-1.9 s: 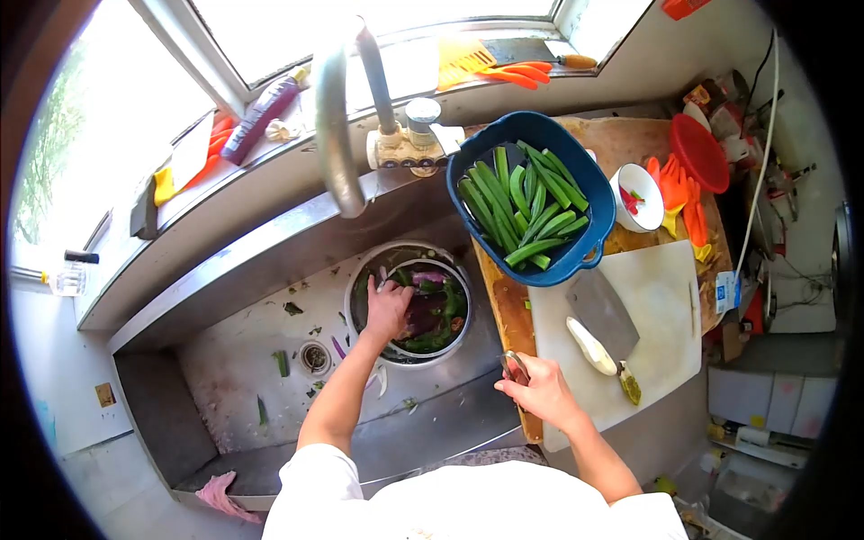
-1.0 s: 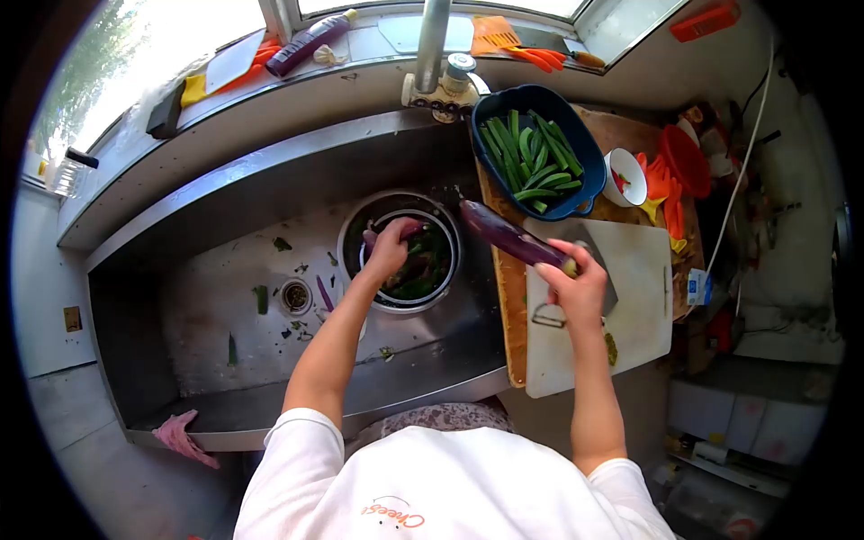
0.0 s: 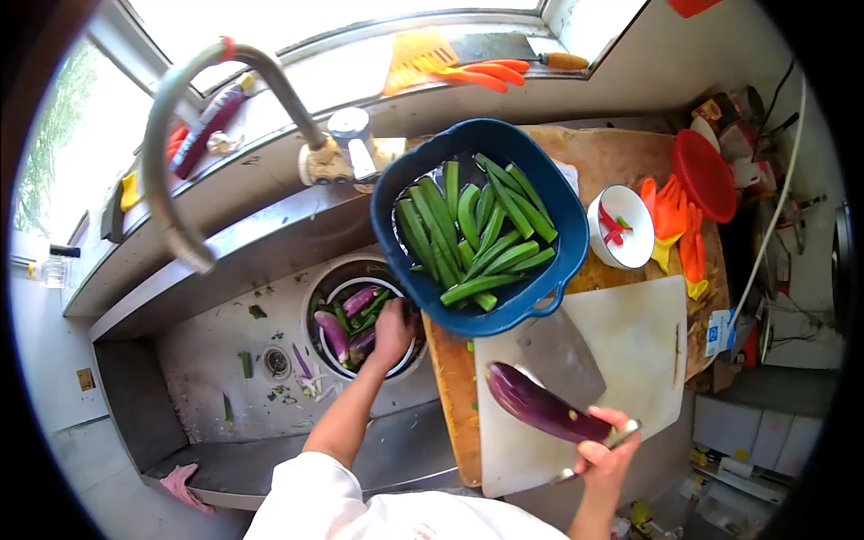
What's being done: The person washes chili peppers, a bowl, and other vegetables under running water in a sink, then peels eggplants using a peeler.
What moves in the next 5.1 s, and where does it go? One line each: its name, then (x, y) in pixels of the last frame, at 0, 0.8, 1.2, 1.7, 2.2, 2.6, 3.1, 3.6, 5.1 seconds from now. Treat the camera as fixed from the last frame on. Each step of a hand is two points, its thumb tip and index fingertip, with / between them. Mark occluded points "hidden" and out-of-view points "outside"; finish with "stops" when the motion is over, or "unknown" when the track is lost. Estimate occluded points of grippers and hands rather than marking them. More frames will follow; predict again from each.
metal vegetable peeler: (595, 454) (254, 528) (210, 524) (205, 441) (218, 456) (206, 497) (212, 450) (201, 448) (212, 480)
long dark purple eggplant: (545, 406) (289, 400) (269, 409) (268, 443) (244, 423) (270, 419) (266, 454) (275, 458) (262, 443)
left hand: (413, 317)/(408, 309) (225, 447)/(245, 464) (193, 454)/(211, 473) (203, 475)/(227, 488) (178, 449)/(194, 453) (194, 444)/(207, 450) (193, 478)/(218, 484) (203, 478)/(229, 488) (192, 462)/(214, 466)
right hand: (583, 447)/(594, 411) (225, 499)/(229, 490) (180, 495)/(183, 496) (179, 411)/(185, 419) (217, 451)/(205, 444) (181, 466)/(181, 462) (181, 414)/(188, 410) (173, 407)/(178, 405) (187, 460)/(193, 449)

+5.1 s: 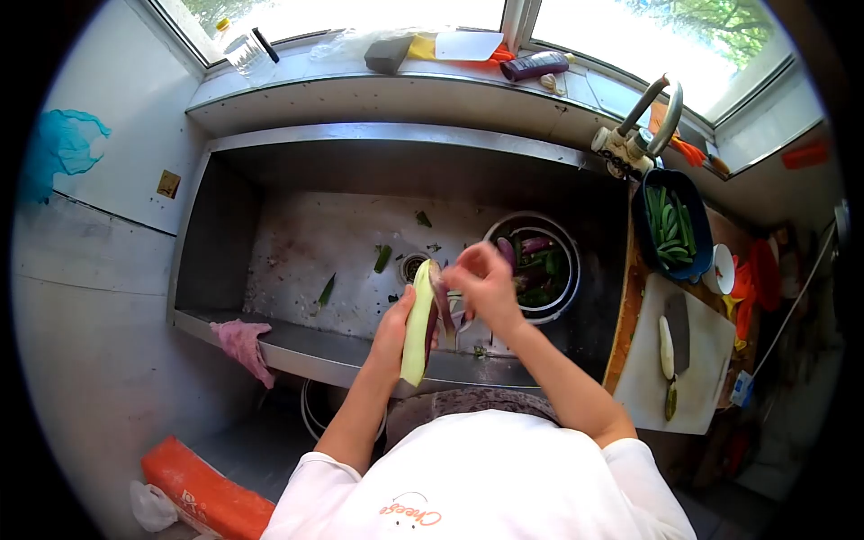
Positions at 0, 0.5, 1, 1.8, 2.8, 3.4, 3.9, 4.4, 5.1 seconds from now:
metal vegetable peeler: (463, 305) (455, 318) (484, 278) (498, 268) (494, 273) (446, 340) (464, 300) (452, 317) (460, 311)
long dark purple eggplant: (421, 321) (430, 312) (447, 336) (425, 335) (425, 336) (436, 315) (443, 350) (440, 321) (430, 315)
left hand: (407, 288)/(434, 302) (420, 278)/(448, 282) (439, 298)/(464, 299) (408, 295)/(443, 308) (412, 301)/(440, 311) (423, 272)/(451, 284) (439, 296)/(460, 316) (421, 278)/(449, 298) (415, 279)/(444, 291)
right hand: (447, 272)/(463, 265) (450, 271)/(465, 269) (487, 226)/(501, 226) (508, 213)/(521, 218) (500, 219)/(516, 226) (441, 284)/(457, 282) (467, 239)/(483, 241) (456, 263)/(472, 266) (467, 258)/(482, 259)

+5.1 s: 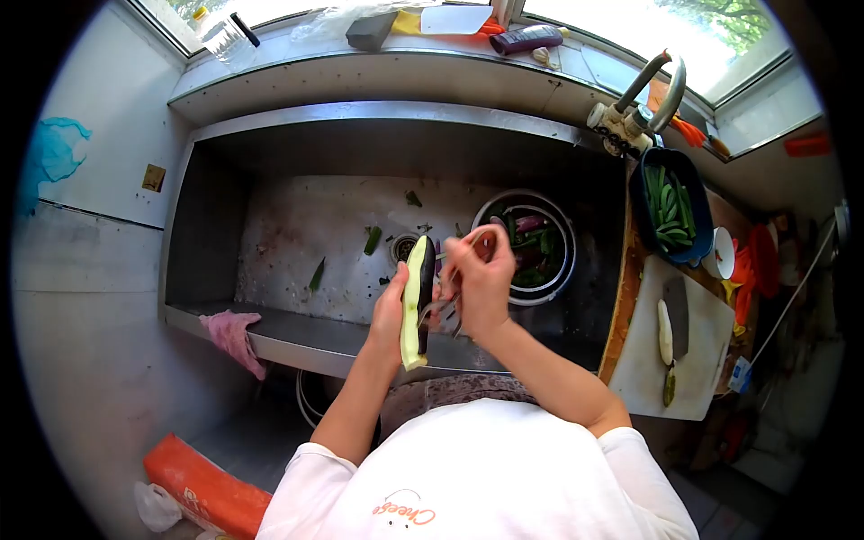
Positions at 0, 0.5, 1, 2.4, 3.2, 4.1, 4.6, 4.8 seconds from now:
metal vegetable peeler: (447, 300) (434, 332) (455, 274) (487, 278) (580, 359) (585, 315) (588, 313) (581, 327)
long dark purple eggplant: (417, 302) (423, 294) (432, 329) (408, 342) (674, 295) (662, 291) stops
light purple eggplant: (497, 227) (497, 227) (497, 227) (497, 227) (497, 227) (500, 256) (553, 265) (558, 275)
left hand: (400, 265)/(431, 276) (406, 257)/(436, 262) (425, 286)/(444, 291) (419, 316)/(458, 322) (672, 313)/(692, 289) (507, 248)/(506, 247) (551, 279)/(560, 252) (557, 287)/(579, 252)
right hand: (453, 242)/(470, 243) (430, 270)/(448, 268) (473, 208)/(490, 214) (503, 217)/(517, 225) (580, 328)/(579, 330) (580, 296)/(584, 294) (591, 268)/(581, 261) (577, 283)/(578, 272)

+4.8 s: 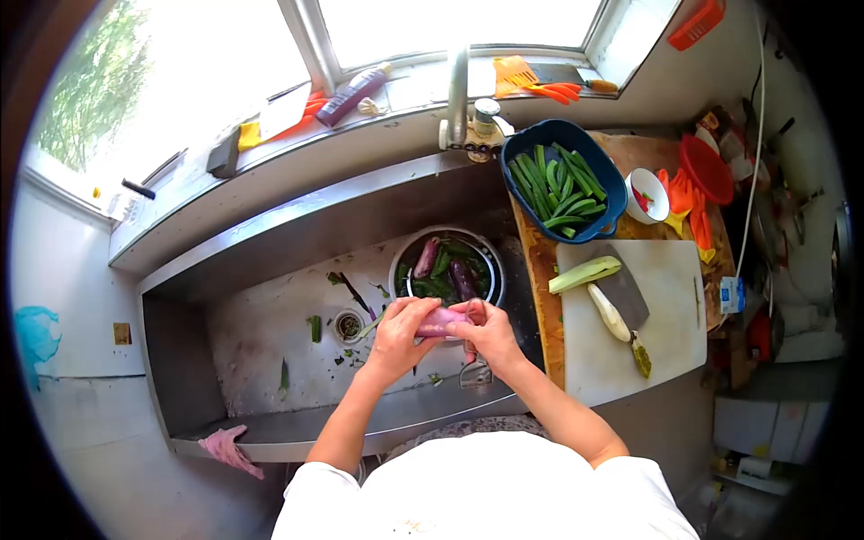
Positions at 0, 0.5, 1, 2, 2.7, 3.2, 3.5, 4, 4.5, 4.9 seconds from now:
metal vegetable peeler: (474, 364) (440, 393) (374, 414) (363, 346) (357, 364) (373, 337) (361, 341) (363, 337) (351, 354) (374, 333)
light purple eggplant: (437, 323) (356, 373) (363, 397) (316, 401) (349, 416) (330, 413) (341, 405) (347, 410) (346, 409) (327, 399)
left hand: (437, 335)/(437, 299) (341, 330)/(364, 319) (357, 338)/(376, 346) (310, 360)/(336, 347) (338, 365)/(361, 361) (321, 368)/(350, 365) (341, 360)/(352, 352) (356, 370)/(367, 359) (368, 362)/(375, 363) (327, 355)/(339, 358)
right hand: (450, 327)/(453, 312) (419, 354)/(427, 344) (357, 363)/(370, 362) (345, 302)/(360, 302) (349, 316)/(359, 315) (354, 294)/(367, 292) (344, 295)/(361, 295) (341, 310)/(356, 302) (334, 319)/(353, 312) (378, 280)/(395, 279)

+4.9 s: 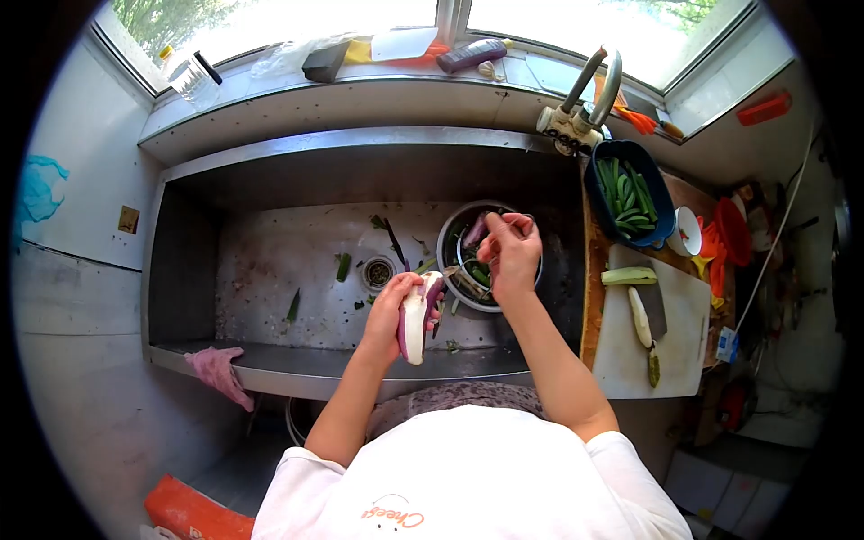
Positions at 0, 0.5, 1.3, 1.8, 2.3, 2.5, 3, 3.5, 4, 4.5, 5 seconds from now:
metal vegetable peeler: (470, 265) (465, 254) (421, 316) (453, 282) (455, 280) (425, 315) (460, 271) (420, 321) (436, 310) (422, 324) (467, 264)
light purple eggplant: (417, 317) (416, 330) (416, 321) (411, 325) (407, 320) (412, 304) (416, 332) (408, 308) (411, 311) (414, 305) (404, 342)
left hand: (409, 277)/(421, 283) (405, 292)/(424, 286) (409, 279)/(426, 282) (396, 283)/(419, 276) (397, 281)/(424, 286) (401, 273)/(425, 270) (411, 294)/(437, 308) (397, 276)/(425, 278) (395, 285)/(426, 290) (397, 277)/(428, 273) (408, 304)/(431, 321)
right hand: (494, 214)/(506, 219) (478, 206)/(491, 210) (421, 266)/(435, 265) (460, 229)/(473, 234) (465, 225)/(477, 231) (429, 263)/(443, 264) (469, 217)/(481, 222) (423, 268)/(437, 270) (440, 255)/(454, 258) (427, 270)/(439, 269) (471, 214)/(485, 221)

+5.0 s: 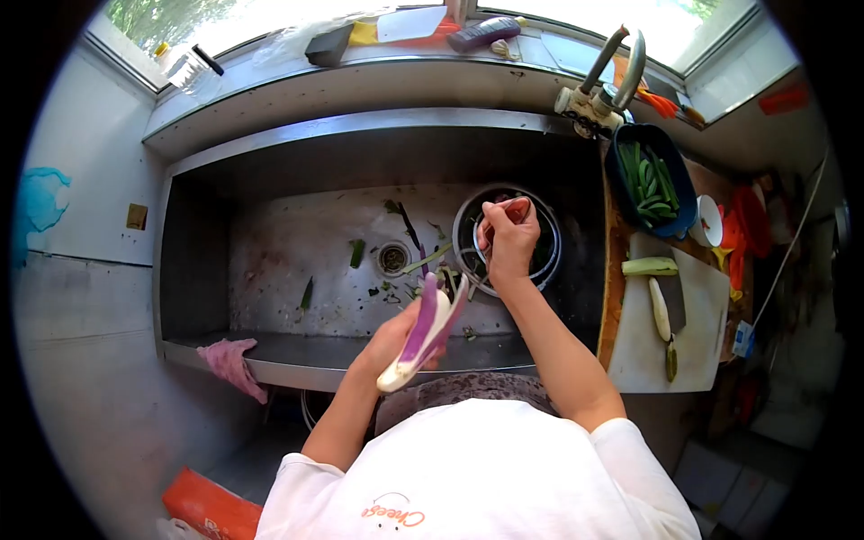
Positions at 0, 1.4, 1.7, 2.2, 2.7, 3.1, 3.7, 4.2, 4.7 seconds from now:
metal vegetable peeler: (483, 256) (447, 297) (478, 266) (440, 266) (430, 317) (446, 291) (461, 277) (440, 300) (454, 296)
light purple eggplant: (417, 337) (430, 319) (427, 353) (394, 319) (424, 309) (422, 327) (408, 329) (416, 339) (410, 339)
left hand: (421, 299)/(445, 316) (415, 271)/(444, 281) (437, 303)/(464, 313) (381, 270)/(408, 277) (412, 262)/(442, 263) (419, 275)/(445, 290) (396, 274)/(436, 285) (424, 283)/(437, 315) (412, 294)/(442, 304)
right hand: (487, 203)/(502, 210) (450, 244)/(461, 244) (477, 211)/(490, 215) (441, 263)/(445, 250) (433, 265)/(450, 262) (453, 240)/(465, 240) (466, 218)/(481, 224) (442, 249)/(457, 252) (459, 244)/(474, 248)

